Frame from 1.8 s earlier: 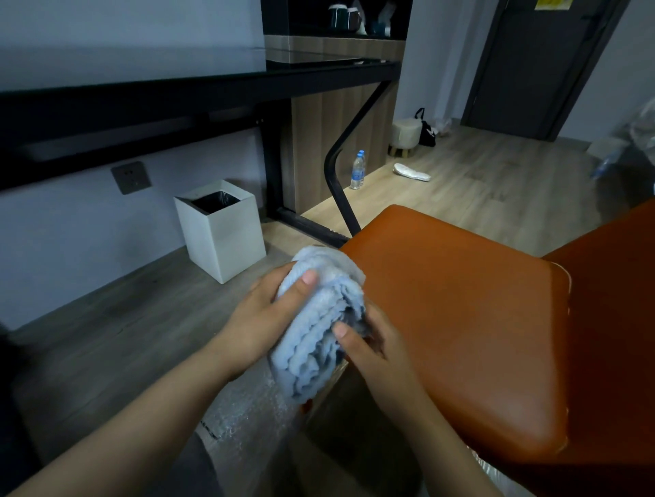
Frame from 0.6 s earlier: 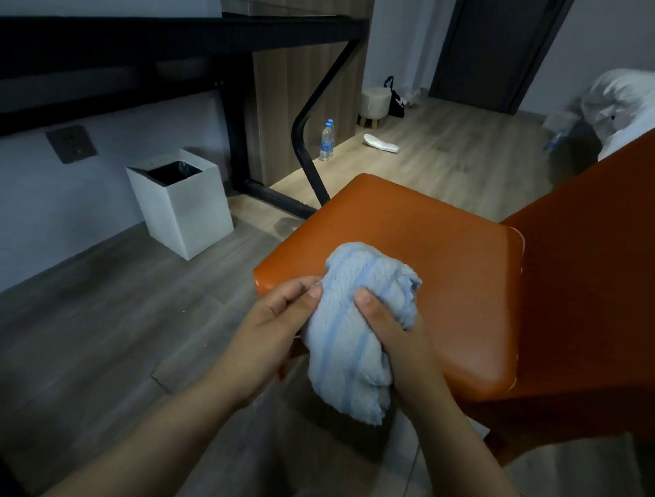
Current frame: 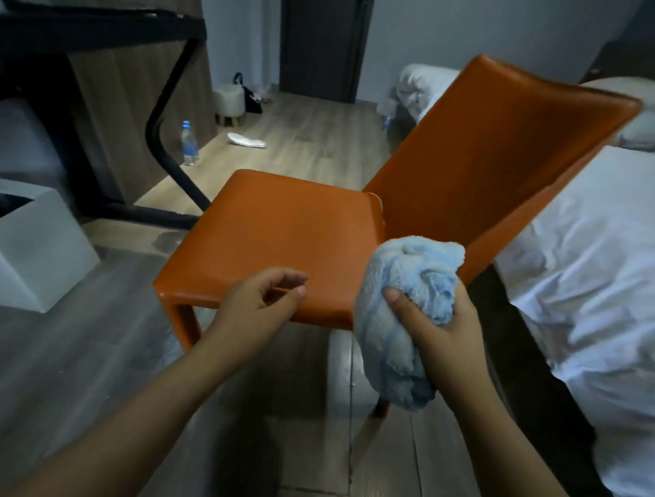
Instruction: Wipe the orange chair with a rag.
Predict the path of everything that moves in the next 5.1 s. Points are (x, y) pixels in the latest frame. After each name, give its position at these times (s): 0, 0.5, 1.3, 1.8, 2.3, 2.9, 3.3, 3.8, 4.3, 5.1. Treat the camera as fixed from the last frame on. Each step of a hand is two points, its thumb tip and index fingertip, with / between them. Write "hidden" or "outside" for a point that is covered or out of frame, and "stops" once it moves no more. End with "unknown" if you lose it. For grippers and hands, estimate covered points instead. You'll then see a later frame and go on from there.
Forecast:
light blue striped rag: (403, 313) (521, 327) (629, 180) (570, 218) (511, 270) (441, 310) (405, 331) (407, 381) (530, 309) (575, 175)
left hand: (305, 287)/(312, 275) (414, 279)/(416, 274) (440, 273)/(445, 293) (444, 279)/(440, 306) (425, 291)/(433, 301) (364, 293)/(398, 312) (355, 291)/(393, 311) (383, 301)/(398, 317) (466, 286)/(450, 258) (546, 194)/(561, 203)
right hand: (388, 291)/(410, 263) (503, 317)/(529, 282) (634, 166)/outside (567, 212)/(597, 177) (544, 258)/(535, 227) (427, 313)/(440, 289) (391, 340)/(404, 323) (407, 375)/(400, 358) (574, 285)/(550, 284) (630, 141)/(602, 141)

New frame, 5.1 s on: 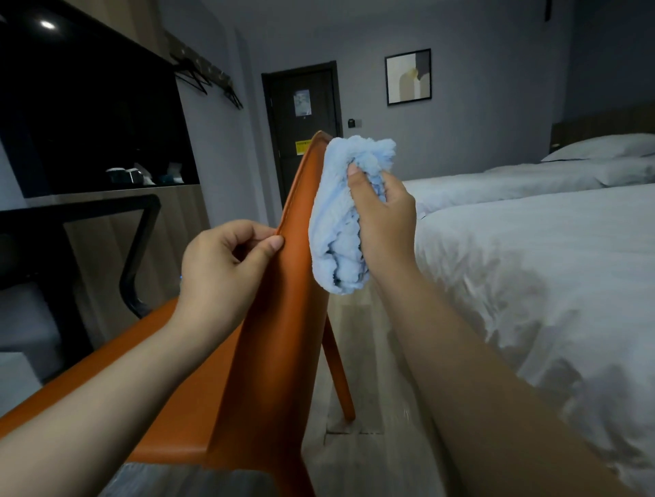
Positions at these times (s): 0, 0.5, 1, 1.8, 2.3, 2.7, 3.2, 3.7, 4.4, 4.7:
light blue striped rag: (343, 212) (331, 287) (316, 386) (363, 385) (362, 193) (354, 197) (344, 269) (331, 351) (328, 397) (362, 313)
left hand: (277, 234)/(285, 237) (276, 233)/(284, 236) (278, 231)/(284, 236) (278, 237)/(284, 245) (301, 181)/(304, 174) (300, 179)/(308, 185) (298, 181)/(304, 197) (297, 184)/(313, 205) (296, 187)/(310, 209) (299, 188)/(313, 201)
right hand: (356, 166)/(352, 176) (345, 245)/(342, 242) (331, 342)/(323, 347) (375, 343)/(368, 360) (382, 147)/(376, 161) (361, 154)/(357, 163) (353, 231)/(345, 242) (335, 314)/(326, 320) (331, 359)/(329, 369) (369, 285)/(364, 296)

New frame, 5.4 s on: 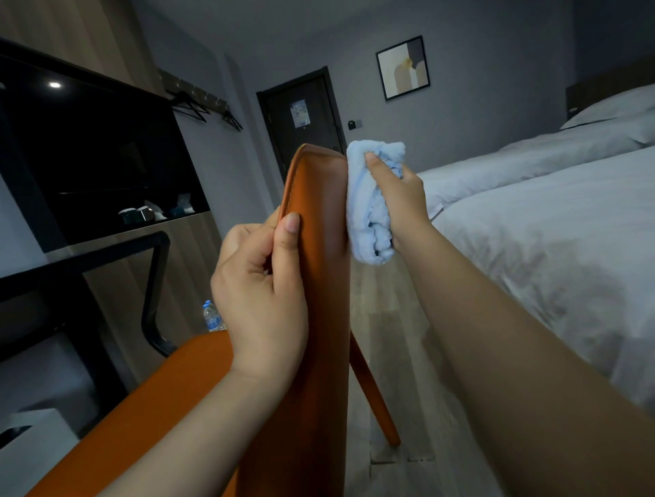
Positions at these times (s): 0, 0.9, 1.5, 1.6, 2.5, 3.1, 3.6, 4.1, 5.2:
light blue striped rag: (369, 202) (361, 329) (367, 407) (372, 415) (433, 202) hidden outside outside (265, 34)
left hand: (288, 216)/(312, 249) (289, 217)/(311, 263) (287, 219)/(311, 256) (288, 220)/(308, 259) (221, 197)/(234, 197) unknown
right hand: (368, 153)/(367, 169) (356, 294)/(356, 303) (361, 371)/(362, 378) (370, 377)/(371, 386) (409, 156)/(407, 177) unknown

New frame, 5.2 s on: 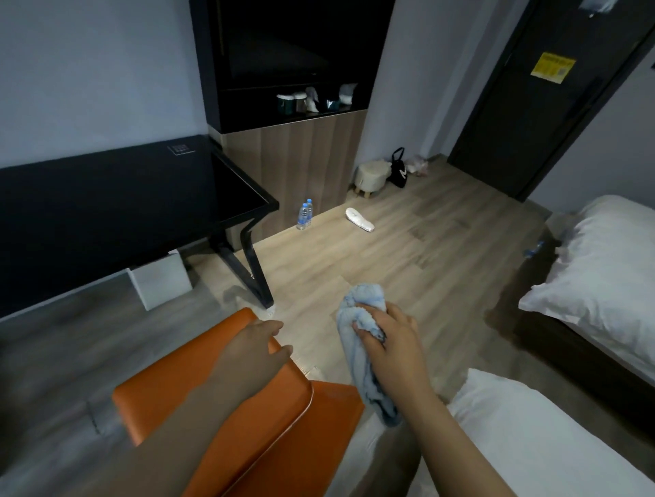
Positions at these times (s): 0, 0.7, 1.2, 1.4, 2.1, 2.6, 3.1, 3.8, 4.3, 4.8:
light blue striped rag: (361, 348) (355, 291) (298, 292) (277, 294) (280, 298) (349, 320) (384, 306) (323, 346) (315, 360) (309, 371)
left hand: (291, 340)/(283, 318) (301, 306)/(281, 292) (247, 319)/(218, 311) (227, 328)/(196, 324) (278, 361)/(250, 382) (373, 383)/(358, 413) (413, 362)/(404, 386) (346, 376)/(338, 389) (321, 387)/(320, 393) (326, 385)/(325, 396)
right hand: (362, 319)/(356, 306) (348, 273)/(337, 264) (285, 279)/(272, 266) (264, 282)/(248, 269) (263, 297)/(244, 302) (335, 325)/(325, 334) (376, 313)/(366, 322) (316, 350)/(307, 356) (312, 361)/(306, 362) (311, 375)/(301, 374)

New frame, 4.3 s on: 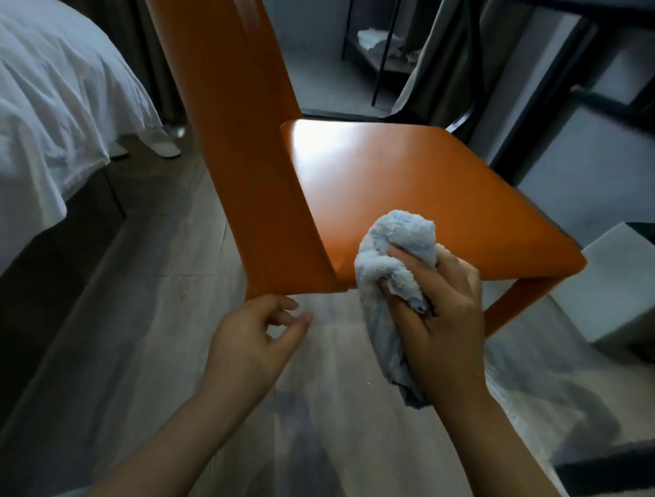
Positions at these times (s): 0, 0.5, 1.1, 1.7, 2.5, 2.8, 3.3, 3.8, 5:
light blue striped rag: (391, 297) (367, 278) (429, 278) (558, 287) (417, 388) (387, 396) (369, 399) (152, 293) outside
left hand: (310, 316)/(299, 312) (305, 303)/(281, 294) (326, 313)/(240, 237) (340, 324)/(244, 245) (373, 346)/(345, 309) (382, 347)/(371, 324) (376, 352)/(365, 314) (154, 262)/(86, 208) outside
right hand: (393, 282)/(399, 242) (355, 274)/(370, 235) (423, 266)/(431, 237) (580, 281)/(588, 268) (425, 339)/(414, 327) (407, 350)/(422, 306) (409, 356)/(410, 305) (344, 249)/(335, 221) (333, 192)/(297, 190)

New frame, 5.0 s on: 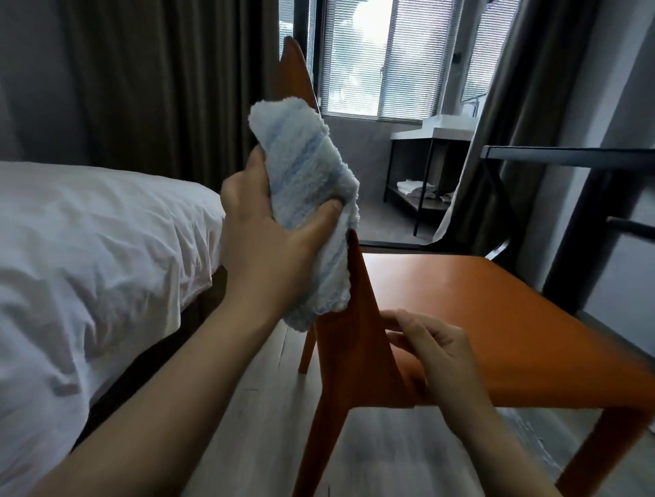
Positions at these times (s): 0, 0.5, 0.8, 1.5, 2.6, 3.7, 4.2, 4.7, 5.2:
light blue striped rag: (309, 205) (335, 306) (362, 338) (344, 446) (277, 203) (301, 396) (266, 277) (266, 156) (285, 226)
left hand: (338, 201)/(274, 135) (364, 321)/(298, 253) (381, 373)/(339, 297) (362, 466)/(350, 405) (278, 157)/(282, 167) (304, 343)/(318, 356) (258, 230)/(269, 253) (239, 80)/(265, 119) (277, 167)/(291, 188)
right hand: (404, 313)/(375, 311) (435, 330)/(406, 323) (445, 335)/(422, 329) (455, 332)/(430, 324) (356, 235)/(354, 218) (364, 271)/(362, 251) (351, 218)/(347, 195) (335, 163)/(331, 143) (341, 212)/(350, 172)

